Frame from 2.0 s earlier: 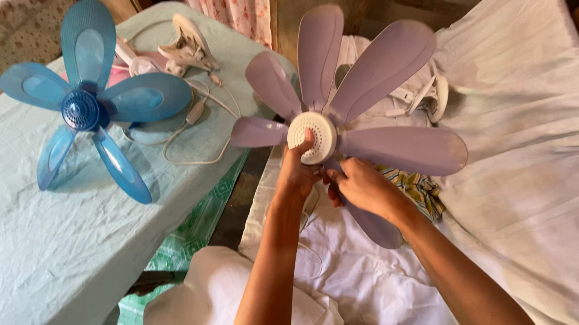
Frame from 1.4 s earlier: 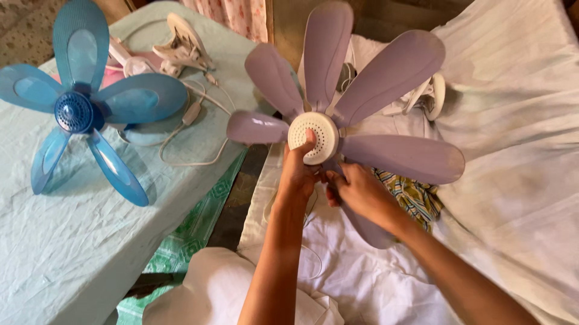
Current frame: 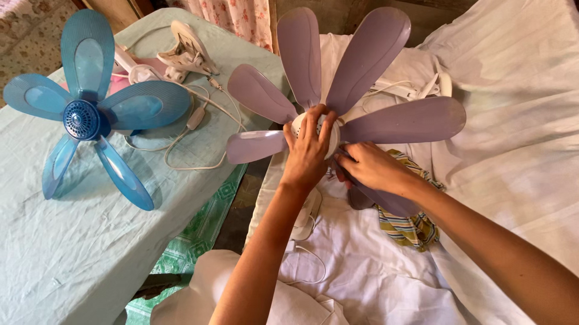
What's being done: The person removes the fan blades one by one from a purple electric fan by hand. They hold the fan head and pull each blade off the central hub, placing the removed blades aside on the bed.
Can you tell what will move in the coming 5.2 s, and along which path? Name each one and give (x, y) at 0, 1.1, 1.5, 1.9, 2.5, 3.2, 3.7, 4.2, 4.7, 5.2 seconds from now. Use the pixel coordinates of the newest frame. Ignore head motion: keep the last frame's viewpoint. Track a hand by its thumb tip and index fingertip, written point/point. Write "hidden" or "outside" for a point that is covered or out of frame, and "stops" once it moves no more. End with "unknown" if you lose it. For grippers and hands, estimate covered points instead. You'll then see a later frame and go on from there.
purple fan with white hub: (315, 135) (310, 141) (329, 145) (323, 139) (317, 138) (314, 136) (308, 136) (304, 135) (308, 133) (310, 136)
purple fan blade: (385, 194) (394, 186) (435, 108) (410, 150) (376, 210) (357, 203) (364, 212) (364, 213) (371, 213) (373, 218)
purple fan blade: (255, 145) (259, 162) (302, 185) (350, 209) (315, 215) (304, 210) (302, 211) (305, 211) (314, 211) (314, 216)
purple fan blade: (407, 122) (397, 97) (369, 58) (358, 56) (306, 59) (314, 58) (304, 57) (295, 59) stops
left hand: (327, 157)/(332, 112) (323, 162)/(322, 117) (343, 173)/(327, 114) (348, 154)/(317, 112) (342, 152)/(298, 110) (334, 154)/(302, 111) (327, 155)/(296, 111) (326, 150)/(290, 112) (333, 146)/(292, 112) (334, 150)/(297, 115)
right hand: (336, 157)/(343, 174) (335, 156)/(346, 172) (359, 138)/(363, 120) (338, 160)/(354, 139) (330, 173)/(338, 192) (322, 169)/(330, 190) (317, 172)/(328, 193) (323, 172)/(327, 187) (331, 174)/(337, 188) (329, 177)/(336, 192)

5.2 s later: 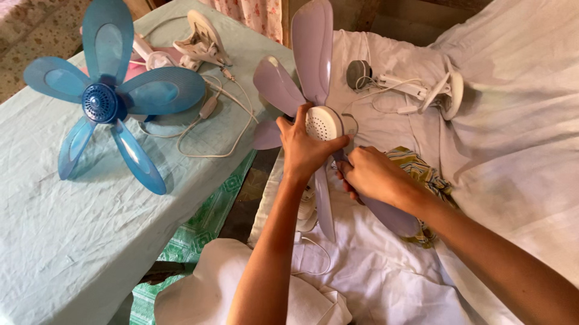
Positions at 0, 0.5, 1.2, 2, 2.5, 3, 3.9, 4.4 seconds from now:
purple fan with white hub: (323, 125) (306, 119) (329, 119) (327, 121) (330, 120) (346, 125) (310, 118) (325, 125)
purple fan blade: (384, 208) (402, 207) (377, 159) (377, 154) (377, 154) (377, 154) hidden hidden
purple fan blade: (324, 204) (320, 194) (383, 179) (389, 203) hidden hidden (372, 181) (366, 168)
purple fan blade: (313, 50) (285, 50) (288, 67) (286, 73) (293, 73) (315, 73) (264, 71) (276, 78)
left hand: (347, 140)/(311, 104) (334, 129)/(289, 101) (356, 113)/(302, 105) (357, 125)/(300, 113) (361, 125)/(303, 111) (374, 134)/(321, 112) (339, 120)/(278, 105) (355, 127)/(297, 120)
right hand: (341, 166)/(347, 182) (367, 172)/(373, 191) (364, 138)/(372, 127) (345, 157)/(344, 172) (346, 154)/(349, 173) (357, 164)/(354, 181) (356, 149)/(361, 157) (349, 136)/(350, 138)

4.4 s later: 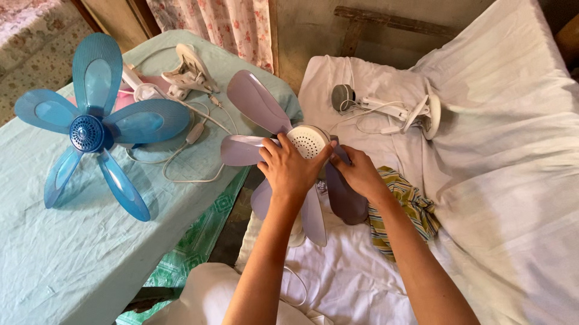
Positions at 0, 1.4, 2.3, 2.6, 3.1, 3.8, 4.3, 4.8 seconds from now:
purple fan with white hub: (307, 144) (327, 148) (309, 144) (316, 141) (328, 149) (340, 155) (327, 156) (317, 148)
purple fan blade: (346, 188) (357, 179) stops
purple fan blade: (258, 101) (254, 150) (253, 147) (262, 136) (277, 140) (288, 143) (269, 145) (267, 150)
left hand: (335, 146)/(281, 140) (321, 174)/(323, 116) (320, 170)/(324, 123) (320, 174)/(329, 127) (332, 182)/(344, 136) (342, 189)/(354, 141) (329, 191)/(338, 140) (327, 179)/(327, 129)
right hand: (332, 154)/(333, 156) (339, 172)/(341, 183) (327, 171)/(327, 180) (324, 171)/(325, 182) (335, 176)/(340, 187) (344, 185)/(349, 194) (331, 182)/(335, 196) (327, 175)/(334, 178)

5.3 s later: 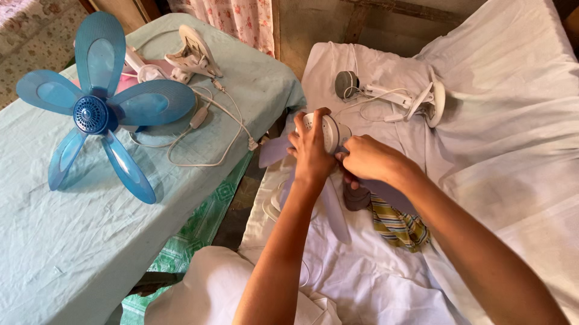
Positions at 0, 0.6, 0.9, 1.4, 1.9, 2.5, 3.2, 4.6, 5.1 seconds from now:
purple fan with white hub: (321, 134) (317, 129) (312, 129) (319, 141) (316, 147) (314, 150) (305, 145) (297, 144) (304, 151)
purple fan blade: (274, 151) (263, 174) (267, 178) (270, 185) (274, 192) (263, 187) (258, 185) (303, 204) (340, 207)
left hand: (338, 162)/(328, 113) (331, 150)/(310, 105) (331, 146)/(318, 107) (339, 153)/(319, 120) (339, 159)/(322, 123) (332, 169)/(322, 129) (321, 163)/(314, 128) (313, 139)/(284, 119) (312, 135)/(296, 121)
right hand: (338, 156)/(350, 174) (342, 138)/(356, 132) (336, 129)/(348, 120) (339, 131)/(338, 118) (355, 161)/(384, 147) (332, 189)/(342, 198) (326, 187)/(328, 192) (335, 178)/(345, 180) (353, 162)/(356, 160)

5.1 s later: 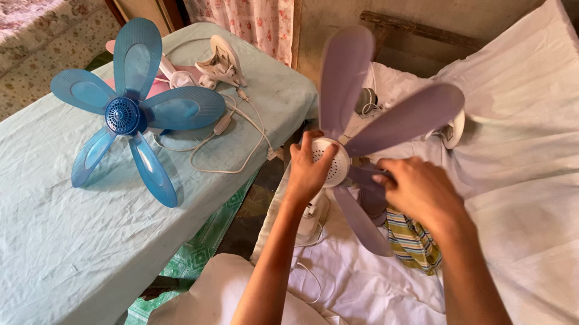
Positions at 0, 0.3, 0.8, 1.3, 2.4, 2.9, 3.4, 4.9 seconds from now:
purple fan with white hub: (327, 162) (332, 159) (343, 159) (352, 164) (340, 156) (327, 161) (339, 156) (301, 130)
purple fan blade: (362, 221) (339, 217) (354, 226) (367, 228) (346, 213) (354, 228) (348, 248) (369, 250)
left hand: (338, 148)/(321, 132) (356, 165)/(329, 135) (365, 163)/(337, 137) (376, 171)/(350, 141) (356, 167)/(329, 129) (344, 164)/(312, 138) (336, 178)/(338, 126) (313, 144)/(302, 105)
right hand: (377, 177)/(380, 175) (361, 187)/(368, 193) (372, 186)/(380, 189) (381, 194)/(387, 195) (373, 189)/(381, 175) (340, 198)/(329, 203) (326, 209)/(328, 190) (335, 220)/(344, 210)

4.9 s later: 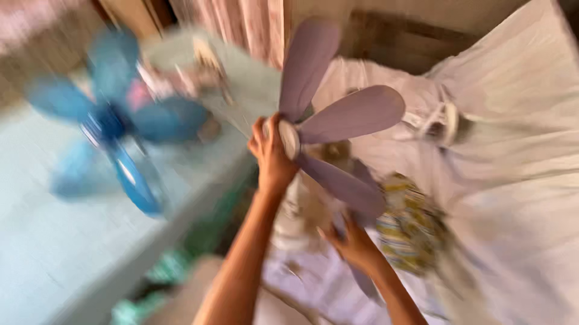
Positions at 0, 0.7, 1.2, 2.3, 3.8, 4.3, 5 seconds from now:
purple fan with white hub: (284, 138) (304, 146) (293, 137) (300, 151) (293, 162) (295, 160) (296, 167)
purple fan blade: (358, 262) (373, 193) (377, 194) (368, 210) stops
left hand: (297, 152)/(282, 112) (311, 171)/(304, 119) (313, 155)/(280, 113) (317, 173)/(287, 124) (300, 183)/(287, 133) (302, 184)/(289, 132) (310, 187)/(278, 140)
right hand: (327, 226)/(336, 215) (369, 181)/(366, 178) (373, 172)/(371, 169) (416, 130)/(404, 129) (316, 193)/(323, 183) (316, 191)/(323, 184) (330, 179)/(343, 165)

